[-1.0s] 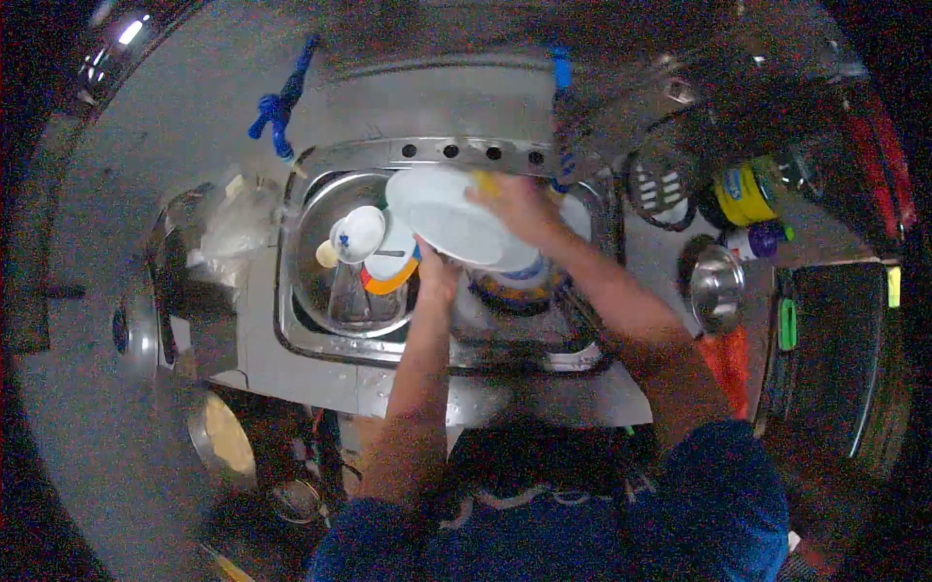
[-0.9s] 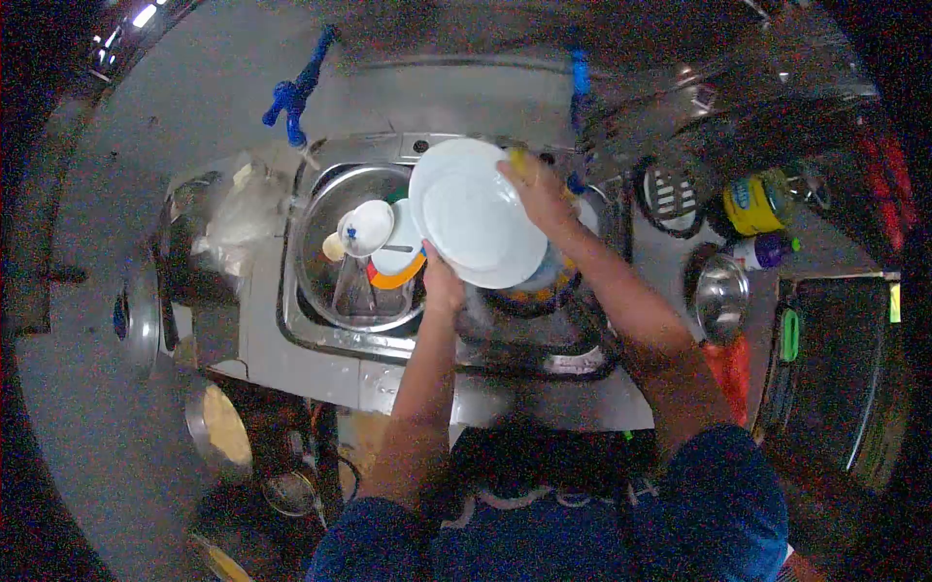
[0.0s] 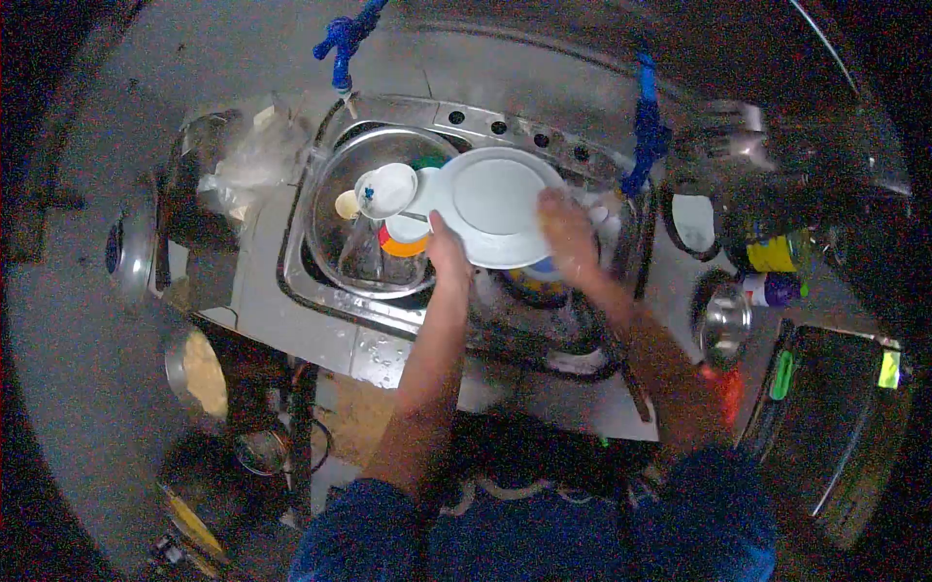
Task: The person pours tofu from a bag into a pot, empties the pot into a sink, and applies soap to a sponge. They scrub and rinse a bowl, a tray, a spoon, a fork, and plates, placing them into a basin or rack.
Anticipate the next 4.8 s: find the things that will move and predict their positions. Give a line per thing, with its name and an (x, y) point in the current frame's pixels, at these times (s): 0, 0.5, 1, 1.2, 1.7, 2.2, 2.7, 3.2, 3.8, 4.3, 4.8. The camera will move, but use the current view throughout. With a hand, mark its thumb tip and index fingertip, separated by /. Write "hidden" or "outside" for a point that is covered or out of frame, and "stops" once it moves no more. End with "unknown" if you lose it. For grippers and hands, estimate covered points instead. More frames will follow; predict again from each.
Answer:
white plate with multicolored rim: (498, 207) (487, 219) (426, 233) (411, 222) stops
yellow-green sponge: (548, 212) hidden hidden hidden (628, 261) (582, 226) (517, 224) (678, 225) (693, 243) (475, 254) (517, 261)
metal spoon: hidden hidden hidden hidden (567, 250) (571, 276) (472, 260) (394, 250) (390, 219) (390, 219) hidden
blue plate with yellow patterned rim: (539, 271) (539, 271) (539, 271) (539, 271) (539, 271) (539, 271) (539, 271) (539, 271) (557, 258) (533, 256) (521, 238)
left hand: (444, 211)/(462, 210) (416, 244)/(439, 232) (495, 253)/(510, 260) (550, 285)/(552, 293) (575, 265)/(572, 273) (568, 279)/(569, 289) (508, 277)/(514, 277) (406, 262)/(425, 270) (532, 267)/(522, 260) (461, 253)/(464, 250) (466, 226)/(478, 228)
right hand: (542, 226)/(537, 202) (511, 185)/(520, 180) (431, 272)/(428, 266) (437, 268)/(432, 256) (629, 263)/(621, 257) (590, 222)/(576, 231) (510, 222)/(498, 230) (662, 220)/(669, 221) (687, 246)/(699, 238) (492, 281)/(486, 255) (532, 286)/(526, 256)

